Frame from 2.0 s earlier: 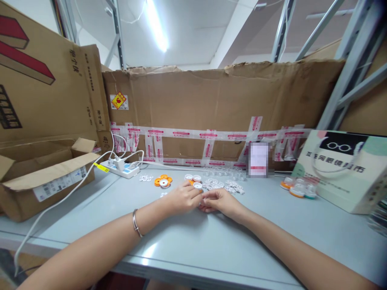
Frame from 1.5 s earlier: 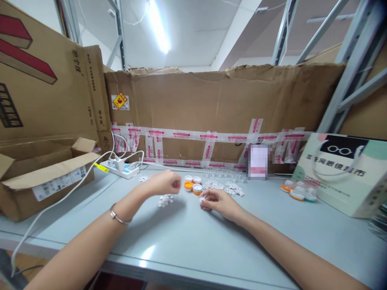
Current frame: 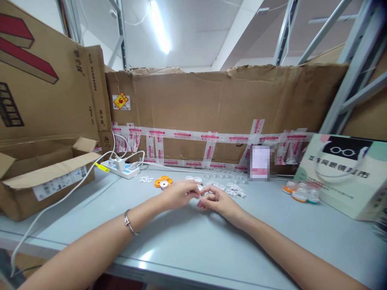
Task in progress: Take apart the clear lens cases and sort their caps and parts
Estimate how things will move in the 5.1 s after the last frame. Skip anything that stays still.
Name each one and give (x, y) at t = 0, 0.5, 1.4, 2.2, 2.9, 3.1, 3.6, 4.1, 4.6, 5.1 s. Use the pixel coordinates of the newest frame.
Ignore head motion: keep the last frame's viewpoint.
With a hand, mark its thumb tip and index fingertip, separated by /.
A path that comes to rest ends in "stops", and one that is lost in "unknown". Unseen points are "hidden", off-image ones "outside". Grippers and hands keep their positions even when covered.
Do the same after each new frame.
clear lens case cap: (302, 188) (302, 188) (295, 191) (215, 197) (209, 200) (208, 203) (209, 199) (210, 200) (232, 171) (228, 174)
white lens case cup: (300, 195) (300, 195) (293, 198) (214, 205) (207, 206) stops
orange lens case ring: (299, 199) (299, 199) (293, 202) (214, 210) hidden hidden hidden hidden (207, 213) (205, 213)
left hand: (195, 191)/(197, 195) (130, 179)/(130, 179) (146, 166)/(145, 168) (210, 226)/(206, 206) (207, 214)/(204, 211) (208, 216)/(205, 211) stops
right hand: (199, 200)/(201, 196) (245, 163)/(244, 164) (296, 191)/(291, 190) (205, 198)/(211, 199) (206, 205)/(206, 204) (210, 210)/(205, 209) (207, 205)/(207, 196) (209, 207)/(204, 197) (232, 170)/(234, 167) (227, 176)/(226, 171)

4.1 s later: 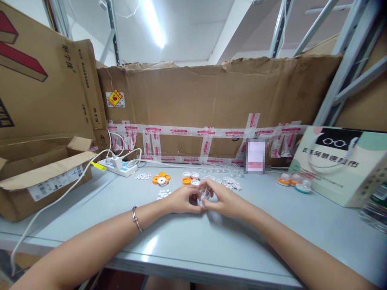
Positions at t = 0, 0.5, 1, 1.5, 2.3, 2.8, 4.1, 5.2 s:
clear lens case cap: (204, 193) (227, 165) (224, 169) hidden hidden hidden hidden hidden
white lens basket holder: hidden (203, 197) (201, 197) (203, 199) (208, 172) (204, 177) (200, 178) (203, 181)
left hand: (204, 209)/(200, 205) (205, 210)/(202, 204) (203, 211)/(200, 204) (204, 211)/(200, 207) (206, 174)/(211, 170) (203, 181)/(207, 176) (200, 182)/(202, 177) (202, 182)/(203, 181)
right hand: (204, 201)/(199, 192) (227, 164)/(229, 161) (223, 170)/(221, 166) (202, 202)/(201, 202) (210, 174)/(210, 165) (207, 178)/(201, 177) (225, 166)/(223, 165) (207, 184)/(200, 181)

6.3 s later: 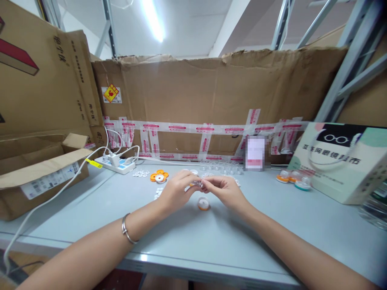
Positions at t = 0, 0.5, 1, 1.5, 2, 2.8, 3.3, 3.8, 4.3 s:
white lens case cup: (204, 203) (204, 203) (204, 203) (204, 203) (204, 203) (204, 203) (204, 203) (205, 190) (205, 185)
white lens basket holder: (199, 184) (203, 187) (202, 187) (195, 176) (201, 181) (229, 178) hidden hidden hidden
left hand: (200, 186)/(204, 183) (201, 188)/(203, 188) (201, 187)/(205, 185) (196, 180)/(197, 175) (199, 185)/(202, 179) (199, 187)/(201, 184) (206, 215)/(201, 196) (201, 210)/(198, 204) (200, 190)/(205, 187)
right hand: (202, 182)/(197, 185) (202, 185)/(197, 185) (202, 184)/(200, 186) (217, 171)/(216, 174) (205, 175)/(203, 179) (227, 177)/(229, 180) (209, 191)/(212, 188) (204, 195)/(205, 191) (202, 193)/(201, 184)

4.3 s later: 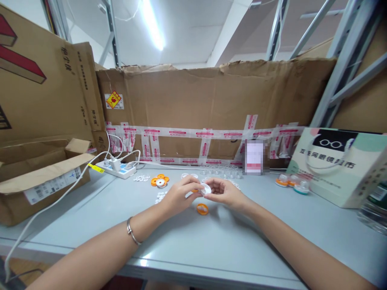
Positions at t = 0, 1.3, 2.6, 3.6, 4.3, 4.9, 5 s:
orange lens case ring: (203, 209) (202, 208) (187, 186) hidden hidden hidden hidden
left hand: (201, 194)/(206, 192) (202, 212)/(199, 209) (185, 192)/(187, 197) (203, 211)/(201, 210) (176, 189)/(176, 194) (196, 205)/(196, 203) (201, 210)/(200, 208)
right hand: (203, 197)/(202, 189) (202, 218)/(202, 209) stops

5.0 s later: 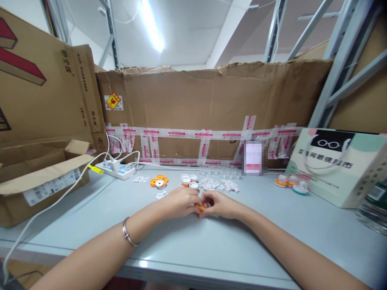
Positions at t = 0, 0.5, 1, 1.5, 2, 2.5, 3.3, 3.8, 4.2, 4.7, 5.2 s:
orange lens case base disc: (200, 209) (200, 209) (202, 209) (199, 210) (198, 209) (200, 201) (199, 196) (184, 175) (156, 178) stops
left hand: (199, 210)/(199, 208) (198, 206)/(198, 206) (201, 208)/(196, 207) (198, 204)/(194, 204) (129, 191)/(130, 192) (132, 192)/(132, 192) (195, 200)/(196, 203) (179, 179)/(180, 181) (154, 177)/(155, 179) (183, 187)/(186, 189) (198, 209)/(199, 213)
right hand: (199, 219)/(202, 209) (199, 218)/(202, 209) (199, 218)/(204, 209) (198, 218)/(201, 209) (199, 217)/(199, 208) (200, 208)/(199, 200) (198, 202)/(195, 196) (201, 190)/(197, 182) (203, 185)/(198, 183) (199, 199)/(200, 199) (201, 199)/(201, 201)

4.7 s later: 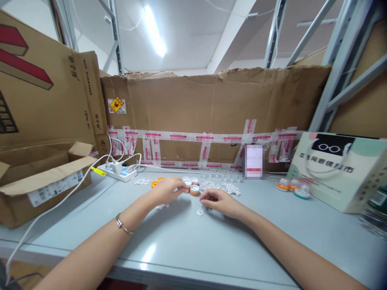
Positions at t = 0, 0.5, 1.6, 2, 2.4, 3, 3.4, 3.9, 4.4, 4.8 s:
orange case base with white holder: (282, 187) (282, 187) (269, 184) (266, 183) (262, 186) (205, 207) (202, 208) stops
clear lens case cap: (284, 182) (284, 182) (272, 180) (269, 179) (264, 181) (206, 197) (204, 199) (205, 193) (249, 176) (250, 179)
left hand: (185, 190)/(187, 192) (199, 212)/(201, 216) (138, 185)/(134, 189) (143, 179)/(138, 182) (146, 164)/(144, 169) (206, 225)/(199, 205) (207, 219)/(198, 209) (206, 221)/(200, 212) stops
right hand: (201, 202)/(201, 202) (202, 203)/(203, 204) (270, 183)/(276, 179) (266, 179)/(269, 178) (261, 183)/(264, 179) (200, 200)/(208, 196) (195, 208)/(205, 202) (206, 198)/(206, 195) (244, 177)/(247, 175) (245, 181)/(250, 176)

